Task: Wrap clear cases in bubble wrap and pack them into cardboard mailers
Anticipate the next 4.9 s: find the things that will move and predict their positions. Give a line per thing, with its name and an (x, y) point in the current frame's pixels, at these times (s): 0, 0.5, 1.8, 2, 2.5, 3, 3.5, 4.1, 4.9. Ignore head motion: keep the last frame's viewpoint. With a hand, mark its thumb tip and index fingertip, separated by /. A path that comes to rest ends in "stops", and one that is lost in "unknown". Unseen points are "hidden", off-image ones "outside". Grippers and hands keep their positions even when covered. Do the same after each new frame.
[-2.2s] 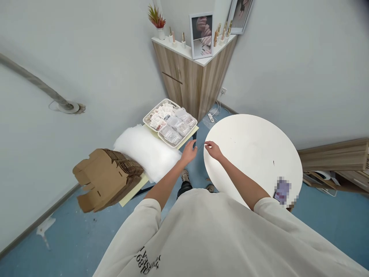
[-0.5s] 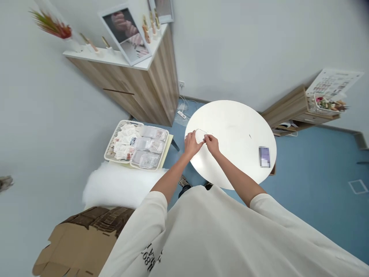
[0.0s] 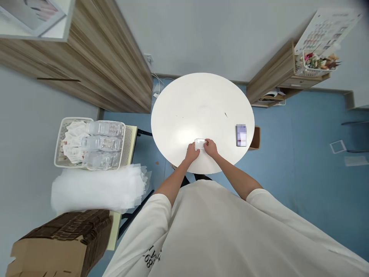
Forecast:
left hand: (198, 150)/(198, 145) (198, 151)/(197, 146) (197, 140)/(197, 138) (198, 139)/(197, 137) (196, 149)/(194, 138) (195, 150)/(194, 141) (197, 148)/(195, 141) (184, 144)/(185, 138) (85, 151)/(85, 145)
right hand: (206, 144)/(204, 140) (206, 151)/(205, 143) (201, 140)/(200, 143) (202, 140)/(201, 142) (206, 137)/(203, 139) (206, 142)/(205, 137) (206, 145)/(204, 142) (202, 138)/(199, 135) (108, 142)/(104, 143)

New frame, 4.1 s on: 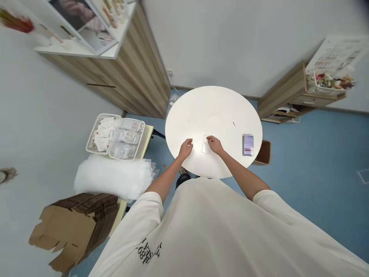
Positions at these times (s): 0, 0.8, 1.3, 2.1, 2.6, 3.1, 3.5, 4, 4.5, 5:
card of dark press-on nails: hidden (109, 135) (109, 135) (91, 129) (146, 120) (203, 142) (209, 148) stops
left hand: (192, 145)/(193, 140) (113, 139)/(114, 135) (106, 138)/(104, 137) (96, 134)/(89, 133) (147, 126)/(145, 123) (197, 144)/(199, 143) (203, 151)/(204, 149) (201, 151)/(202, 147) (202, 153)/(205, 147) (200, 156)/(205, 152)
right hand: (209, 141)/(206, 139) (130, 135)/(127, 135) (111, 136)/(109, 137) (116, 131)/(113, 132) (155, 116)/(156, 119) (209, 141)/(207, 140) (213, 150)/(210, 148) stops

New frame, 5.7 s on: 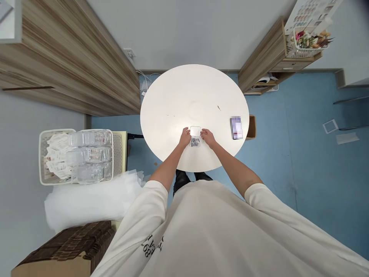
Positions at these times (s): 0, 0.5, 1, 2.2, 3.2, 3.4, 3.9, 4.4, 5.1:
left hand: (191, 137)/(189, 128) (189, 138)/(190, 128) (186, 147)/(189, 138) (180, 157)/(182, 143) (128, 204)/(126, 192) (126, 205)/(123, 194) (116, 213)/(111, 200) (115, 215)/(111, 202) (112, 212)/(108, 202)
right hand: (202, 136)/(202, 130) (199, 137)/(200, 128) (198, 146)/(197, 136) (198, 147)/(193, 138) (138, 193)/(135, 188) (134, 195)/(132, 190) (124, 199)/(119, 196) (123, 201)/(119, 197) (120, 199)/(119, 197)

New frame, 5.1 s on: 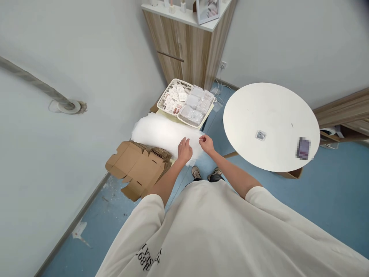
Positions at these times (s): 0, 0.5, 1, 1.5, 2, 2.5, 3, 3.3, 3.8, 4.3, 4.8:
clear plastic hinged case: (261, 135) (261, 135) (261, 135) (261, 135) (261, 135) (261, 135) (262, 135) (258, 132) (268, 128) (278, 139) (269, 137)
card of dark press-on nails: (261, 135) (261, 135) (261, 135) (261, 135) (261, 135) (261, 135) (263, 135) (258, 132) (268, 128) (278, 139) (269, 137)
bubble wrap sheet: (168, 137) (204, 141) (245, 138) (247, 140) (247, 137) (259, 132) (270, 130) (277, 127) (269, 130) (268, 129) (262, 128)
left hand: (189, 147)/(189, 140) (219, 146)/(220, 139) (247, 143)/(248, 136) (249, 147)/(249, 141) (248, 141)/(250, 133) (253, 136)/(255, 130) (259, 137)/(264, 131) (256, 136)/(258, 129) (269, 132)/(267, 122) (280, 141)/(276, 135) (266, 140)/(270, 135)
right hand: (201, 141)/(199, 140) (240, 140)/(238, 133) (274, 138)/(273, 132) (279, 140)/(276, 136) (274, 148)/(270, 139) (277, 143)/(278, 140) (276, 146)/(274, 140) (274, 148)/(273, 144) (265, 148)/(263, 139) (258, 149)/(258, 142) (266, 155)/(266, 149)

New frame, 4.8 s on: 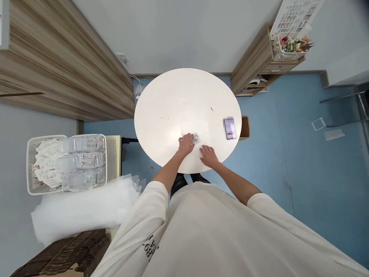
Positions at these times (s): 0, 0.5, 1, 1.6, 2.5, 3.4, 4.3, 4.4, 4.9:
left hand: (193, 144)/(194, 136) (196, 146)/(197, 140) (192, 145)/(192, 145) (190, 143)/(193, 141) (195, 147)/(194, 142) (186, 143)/(186, 144) (191, 147)/(192, 137) (191, 147)/(192, 137) (193, 152)/(193, 142)
right hand: (201, 158)/(200, 149) (204, 154)/(201, 153) (201, 139)/(200, 138) (202, 147)/(198, 141) (200, 146)/(197, 144) (196, 141)/(199, 137) (197, 142)/(198, 134) (198, 144)/(198, 135) (198, 151)/(193, 142)

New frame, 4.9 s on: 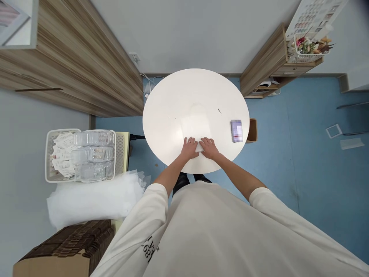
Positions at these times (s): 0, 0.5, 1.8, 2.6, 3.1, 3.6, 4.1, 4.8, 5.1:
left hand: (198, 153)/(198, 143) (195, 144)/(196, 141) (197, 145)/(201, 136) (186, 146)/(180, 141) (189, 143)/(184, 142) (196, 142)/(193, 139) (195, 142)/(197, 138) (192, 147)/(197, 140) (193, 152)/(196, 145)
right hand: (203, 152)/(199, 143) (202, 144)/(201, 137) (206, 142)/(207, 139) (198, 143)/(198, 137) (198, 143)/(197, 137) (198, 143)/(196, 137) (201, 145)/(199, 138) (202, 149)/(197, 142) (201, 152)/(197, 147)

